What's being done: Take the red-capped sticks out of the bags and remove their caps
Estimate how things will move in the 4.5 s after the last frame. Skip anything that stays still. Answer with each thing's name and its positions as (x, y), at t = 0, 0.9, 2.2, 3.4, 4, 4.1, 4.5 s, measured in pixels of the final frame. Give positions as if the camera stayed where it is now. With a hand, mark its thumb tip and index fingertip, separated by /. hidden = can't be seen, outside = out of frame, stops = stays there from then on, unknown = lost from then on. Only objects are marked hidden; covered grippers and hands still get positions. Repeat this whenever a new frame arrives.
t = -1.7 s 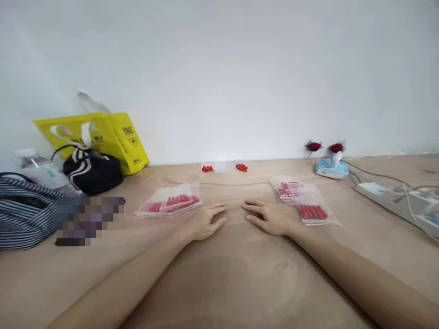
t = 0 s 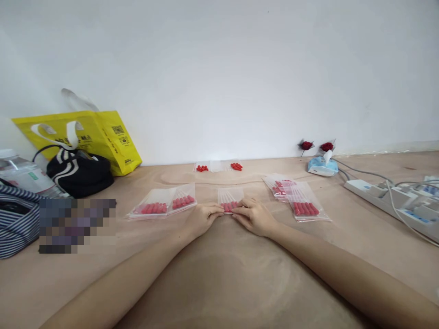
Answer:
clear zip bag: (230, 200) (233, 200) (234, 199) (229, 211) (229, 210) stops
left hand: (222, 212)/(227, 214) (227, 213)/(228, 218) (226, 213)/(229, 215) (227, 220)/(229, 209) (225, 216)/(226, 209) stops
right hand: (235, 217)/(230, 214) (230, 217)/(228, 219) (231, 212)/(231, 217) (246, 205)/(249, 207) (238, 218)/(230, 208) (235, 219)/(229, 205) (233, 219)/(234, 209)

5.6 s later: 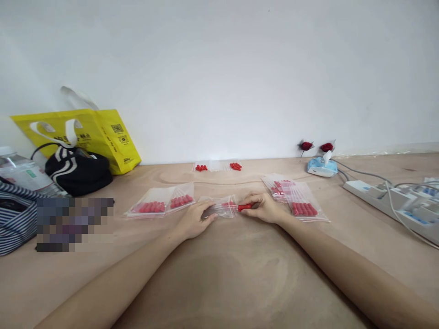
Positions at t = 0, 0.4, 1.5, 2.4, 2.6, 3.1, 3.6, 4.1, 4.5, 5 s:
clear zip bag: (219, 208) (214, 207) hidden (218, 209) (219, 209) (219, 208) (218, 206) (217, 206) (217, 205) (208, 190)
bunch of red-capped sticks: (239, 207) (262, 194) (249, 193) stops
bunch of red-capped sticks: hidden (220, 204) hidden (222, 208) (225, 208) (234, 209) (269, 187) (266, 192) (263, 193) (260, 196)
right hand: (242, 212)/(238, 207) (264, 198)/(263, 196) (249, 199)/(247, 199) (237, 208)/(235, 207) (226, 213)/(223, 210) (235, 214)/(233, 213) (269, 188)/(269, 187) (261, 192)/(262, 194) (256, 195)/(259, 198) (254, 198)/(254, 199)

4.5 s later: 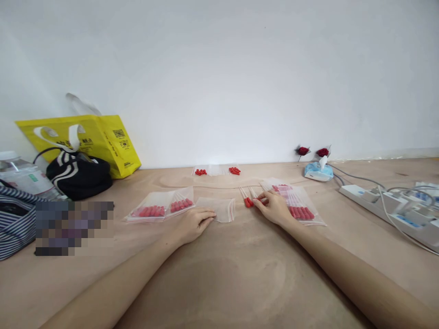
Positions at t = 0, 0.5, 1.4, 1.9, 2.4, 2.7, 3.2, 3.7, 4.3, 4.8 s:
clear zip bag: (217, 209) (208, 194) (158, 201) (153, 203) stops
clear zip bag: (181, 200) (181, 200) (181, 200) (199, 198) (214, 201) (215, 201) (218, 204) (217, 204) (220, 207) (217, 217)
left hand: (212, 219)/(218, 217) (193, 198)/(198, 197) (162, 194)/(165, 191) (205, 208)/(208, 209) (214, 213)/(216, 216) (218, 216)/(219, 219) (220, 218)/(220, 222) (224, 217)/(226, 222) (214, 209)/(214, 214) (215, 224)/(216, 211)
right hand: (254, 199)/(258, 202) (253, 202)/(253, 203) (253, 203)/(252, 204) (253, 205)/(252, 205) (250, 208)/(248, 207) (230, 218)/(225, 216) (230, 214)/(228, 217) (227, 218)/(227, 223) (232, 222)/(231, 221) (227, 225)/(227, 216)

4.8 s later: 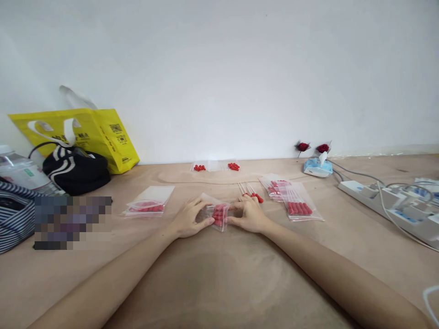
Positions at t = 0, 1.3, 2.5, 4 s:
bunch of red-capped sticks: hidden (227, 217) (244, 189) (236, 194)
bunch of red-capped sticks: hidden hidden (213, 206) (221, 217)
right hand: (225, 220)/(225, 212) (227, 225)/(225, 218) (243, 192)/(241, 189) (221, 224)/(226, 213)

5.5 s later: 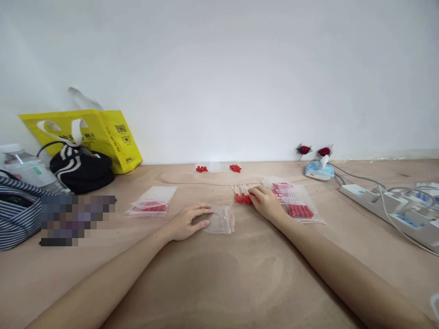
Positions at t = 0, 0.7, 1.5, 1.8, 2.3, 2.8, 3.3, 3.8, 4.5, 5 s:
clear zip bag: (218, 219) (218, 220) (207, 210) (158, 184) (163, 193) stops
clear zip bag: (151, 207) (151, 207) (151, 207) (151, 207) (155, 206) (157, 201) (212, 208) (212, 207) (215, 203) (215, 203)
left hand: (209, 222)/(214, 213) (207, 220)/(214, 212) (201, 212)/(205, 213) (156, 189)/(157, 189) (160, 216)/(162, 208) (165, 196)/(163, 196) (222, 224)/(222, 223) (212, 222)/(213, 227) (220, 220)/(218, 225) (218, 219)/(220, 223)
right hand: (251, 195)/(247, 195) (250, 198)/(246, 195) (244, 212)/(238, 209) (242, 213)/(236, 211) (241, 213)/(237, 212) (242, 212)/(238, 212) (237, 220)/(233, 216) (229, 226)/(222, 224) (230, 221)/(228, 222) (233, 217)/(230, 215)

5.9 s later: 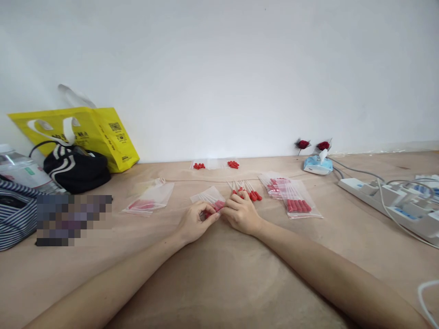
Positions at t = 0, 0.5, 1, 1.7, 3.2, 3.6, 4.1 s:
clear zip bag: (209, 200) (209, 202) (208, 208) (208, 215) stops
bunch of red-capped sticks: hidden hidden hidden (217, 212) (231, 205) (239, 204) (266, 177)
left hand: (217, 214)/(214, 218) (215, 213)/(214, 219) (206, 206)/(206, 210) (205, 222)/(210, 211) (202, 221)/(207, 211) (202, 221)/(207, 211) (213, 201)/(212, 198)
right hand: (223, 210)/(222, 214) (220, 213)/(220, 218) (218, 223)/(217, 228) (223, 216)/(222, 210) (229, 208)/(229, 203) (232, 204)/(235, 203) (262, 176)/(263, 172)

